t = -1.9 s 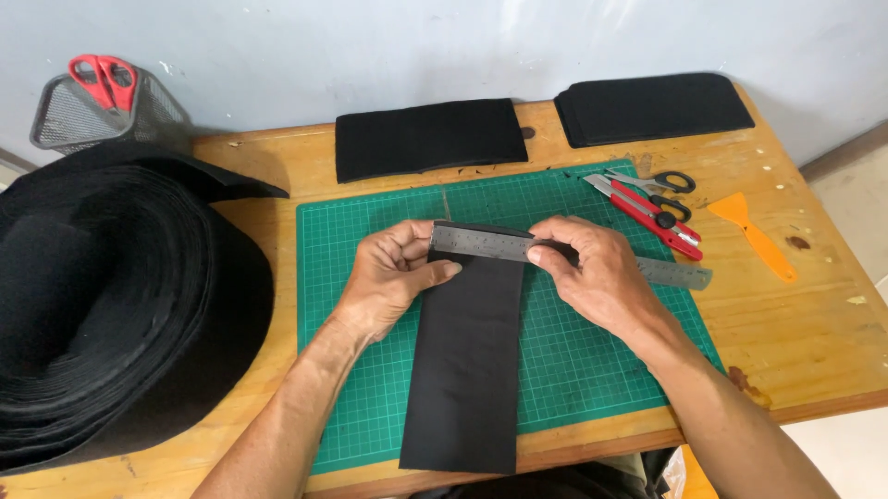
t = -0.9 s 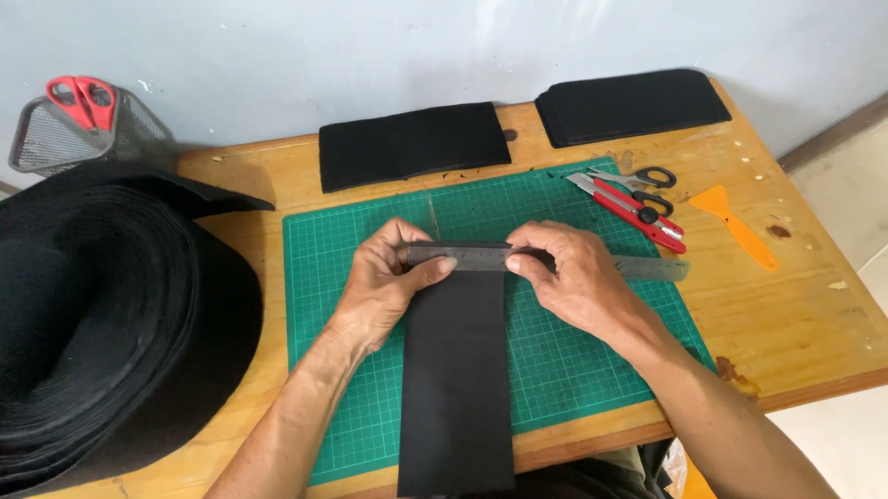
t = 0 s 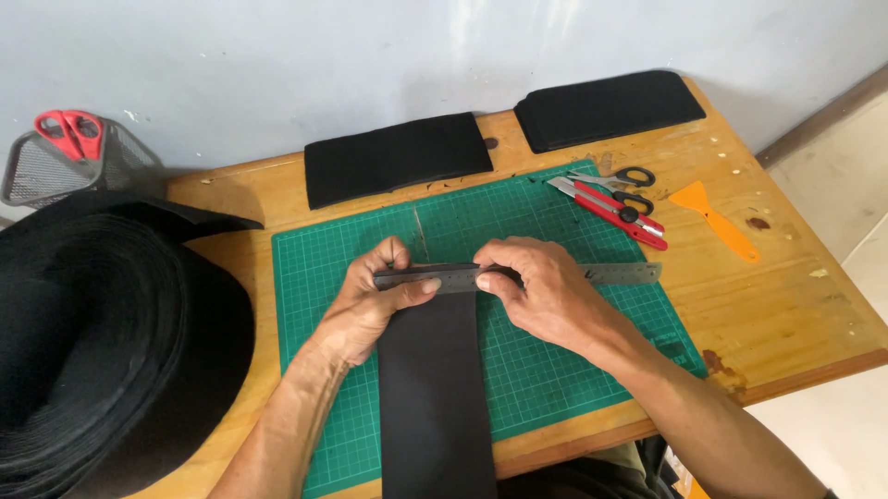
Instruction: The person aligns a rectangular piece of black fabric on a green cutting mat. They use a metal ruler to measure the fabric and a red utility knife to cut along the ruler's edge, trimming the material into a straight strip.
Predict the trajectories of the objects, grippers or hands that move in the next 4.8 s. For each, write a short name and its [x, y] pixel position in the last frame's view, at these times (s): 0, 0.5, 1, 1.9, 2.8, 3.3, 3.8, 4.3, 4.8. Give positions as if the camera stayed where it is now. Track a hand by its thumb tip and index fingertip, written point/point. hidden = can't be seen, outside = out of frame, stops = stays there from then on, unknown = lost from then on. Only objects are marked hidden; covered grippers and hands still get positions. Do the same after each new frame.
thin black fabric rectangle: [433, 385] [429, 389] [432, 392] [408, 252] [507, 276] stops
metal ruler: [516, 276] [516, 280] [523, 292] [481, 343] [451, 381] [430, 394] [439, 388] stops
left hand: [431, 287]/[399, 275] [434, 292]/[399, 275] [444, 299]/[410, 279] [483, 307]/[477, 283] [494, 359]/[467, 320] [504, 381]/[490, 351] [499, 386]/[506, 354] [491, 388]/[503, 361] [494, 390]/[510, 362]
right hand: [485, 277]/[476, 277] [483, 279]/[476, 280] [470, 286]/[462, 282] [489, 269]/[497, 271] [552, 327]/[549, 301] [561, 314]/[550, 311] [568, 322]/[555, 313] [574, 346]/[568, 336] [579, 350]/[570, 336]

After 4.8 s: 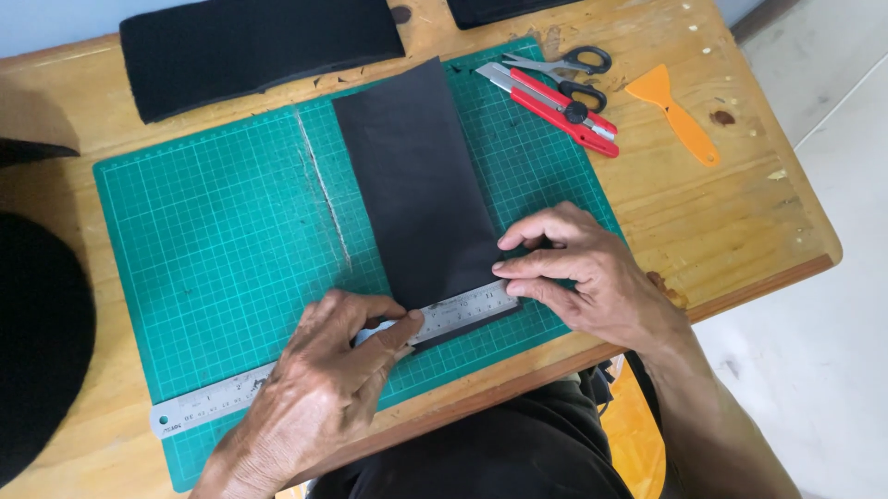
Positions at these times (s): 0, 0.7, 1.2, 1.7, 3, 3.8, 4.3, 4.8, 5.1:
left hand: [401, 350]/[419, 315] [387, 351]/[398, 339] [387, 353]/[393, 339] [394, 353]/[401, 329] [393, 355]/[403, 326] [382, 352]/[401, 332] [382, 352]/[396, 336] [378, 353]/[394, 337] [382, 353]/[402, 336]
right hand: [506, 289]/[495, 274] [504, 290]/[491, 271] [503, 289]/[489, 270] [517, 273]/[492, 260] [507, 291]/[511, 264] [507, 296]/[507, 286] [505, 298]/[505, 286] [507, 294]/[504, 288] [513, 291]/[503, 288]

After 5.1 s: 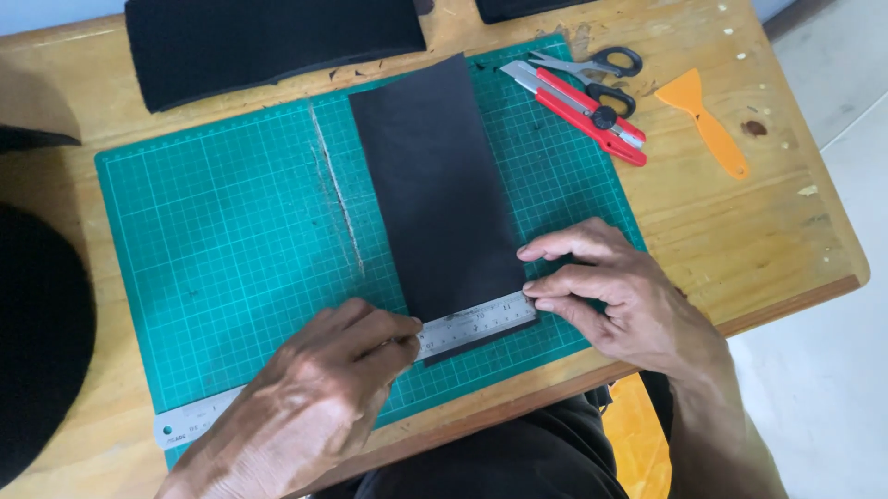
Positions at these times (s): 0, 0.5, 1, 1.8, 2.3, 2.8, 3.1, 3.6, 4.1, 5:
metal ruler: [350, 367] [366, 364] [388, 357] [385, 364] [388, 361] [387, 361] [381, 365] stops
left hand: [399, 364]/[419, 347] [420, 364]/[424, 345] [427, 354]/[428, 350] [422, 362]/[434, 336] [427, 362]/[439, 337] [425, 365]/[437, 342] [442, 370]/[461, 330] [430, 375]/[467, 331] [424, 374]/[476, 339] [425, 367]/[473, 334]
right hand: [537, 303]/[526, 300] [561, 281]/[551, 272] [580, 292]/[553, 304] [547, 363]/[556, 300] [543, 366]/[556, 301] [542, 365]/[558, 301] [541, 366]/[557, 303] [620, 317]/[594, 287] [589, 315]/[539, 312] [589, 308]/[535, 311]

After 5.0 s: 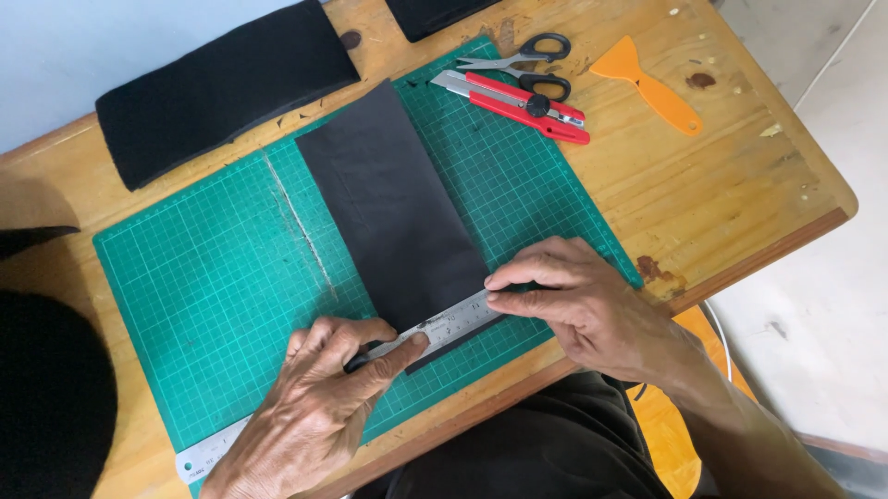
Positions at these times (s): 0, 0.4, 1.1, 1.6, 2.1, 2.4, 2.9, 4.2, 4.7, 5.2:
metal ruler: [346, 385] [341, 387] [321, 395] [319, 393] [317, 390] stops
red utility knife: [513, 105] [513, 105] [513, 105] [498, 94] [497, 136] [518, 394] [481, 447] [468, 442] stops
left hand: [388, 376]/[423, 337] [382, 381]/[424, 341] [361, 377]/[398, 368] [337, 372]/[391, 375] [345, 372]/[380, 382] [349, 369]/[382, 379] stops
right hand: [542, 291]/[484, 304] [525, 303]/[485, 302] [511, 317]/[479, 308] [483, 107]/[493, 91] [472, 140]/[496, 151] [481, 366]/[474, 313] [449, 421]/[445, 373] [437, 422]/[435, 386] stops

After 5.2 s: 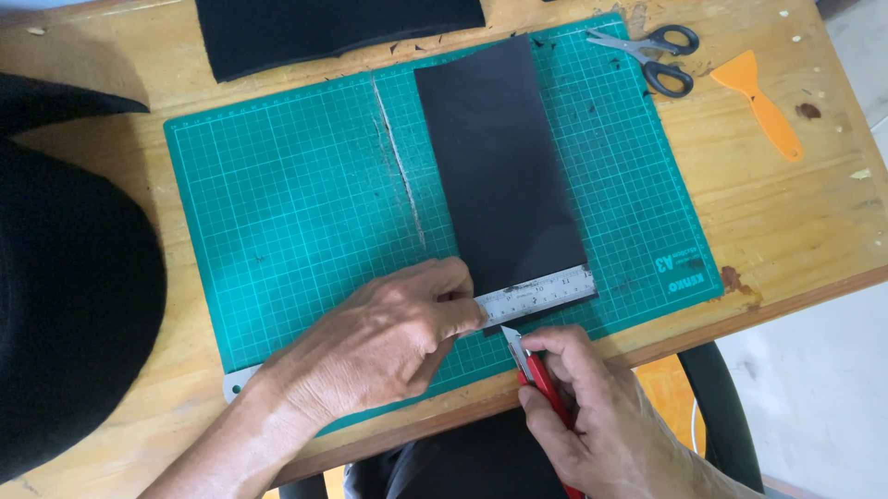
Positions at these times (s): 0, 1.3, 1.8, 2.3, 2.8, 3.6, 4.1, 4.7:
metal ruler: [412, 333] [416, 334] [415, 333] [414, 334] [410, 333] [393, 340] stops
red utility knife: [551, 416] [551, 415] [552, 414] [552, 416] [548, 416] [539, 424] [538, 430] [540, 435]
left hand: [454, 323]/[481, 332] [454, 322]/[489, 321] [452, 320]/[485, 324] [449, 320]/[485, 325] [452, 323]/[484, 329] [441, 334]/[459, 349] [469, 313]/[465, 326] [458, 306]/[471, 316]
right hand: [525, 392]/[522, 354] [524, 393]/[521, 352] [522, 392]/[521, 352] [520, 395]/[516, 351] [522, 400]/[515, 348] [518, 392]/[533, 394] [522, 392]/[531, 396] [521, 394]/[535, 403]

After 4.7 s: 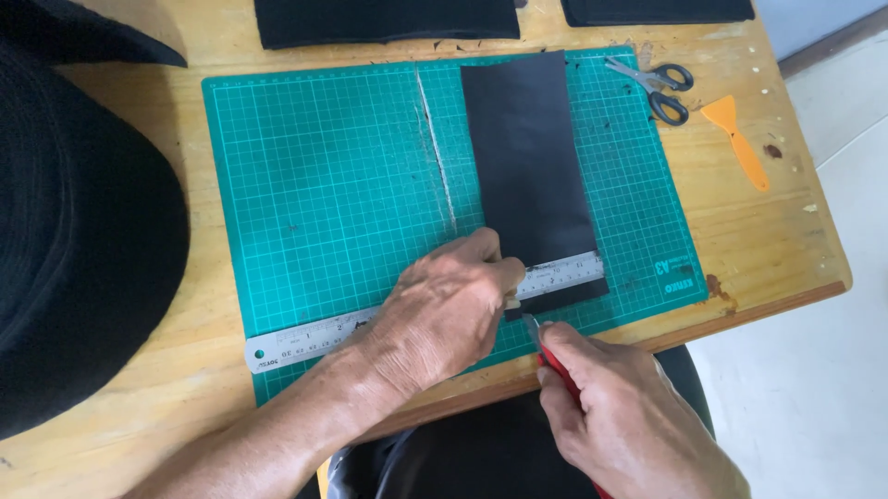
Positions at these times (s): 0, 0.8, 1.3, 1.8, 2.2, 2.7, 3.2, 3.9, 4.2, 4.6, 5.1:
thin black fabric rectangle: [530, 180] [530, 180] [530, 180] [542, 176] [550, 173] [539, 172] [559, 240] [503, 256] [487, 241] [509, 263] [551, 197]
metal ruler: [427, 310] [454, 304] [436, 266] [391, 224] [387, 231] [387, 231] [388, 242] [364, 225] [355, 231] stops
red utility knife: [574, 405] [713, 272] [670, 188] [687, 188] stops
left hand: [486, 289]/[498, 299] [519, 316]/[510, 298] [489, 247]/[482, 246] [469, 219]/[465, 211] [539, 299]/[513, 282] [520, 296]/[502, 276] [460, 220]/[438, 175] [407, 199]/[388, 166] [391, 201]/[372, 170] [385, 197]/[369, 167] [380, 203]/[367, 168]
right hand: [544, 373]/[560, 380] [679, 270]/[680, 225] [641, 173]/[638, 142] [589, 300]/[572, 283] [592, 290]/[578, 282] [586, 283]/[580, 283] [586, 395]/[575, 363] [580, 175]/[576, 141] [614, 203]/[609, 173] [636, 260]/[643, 193] [600, 283]/[628, 232]

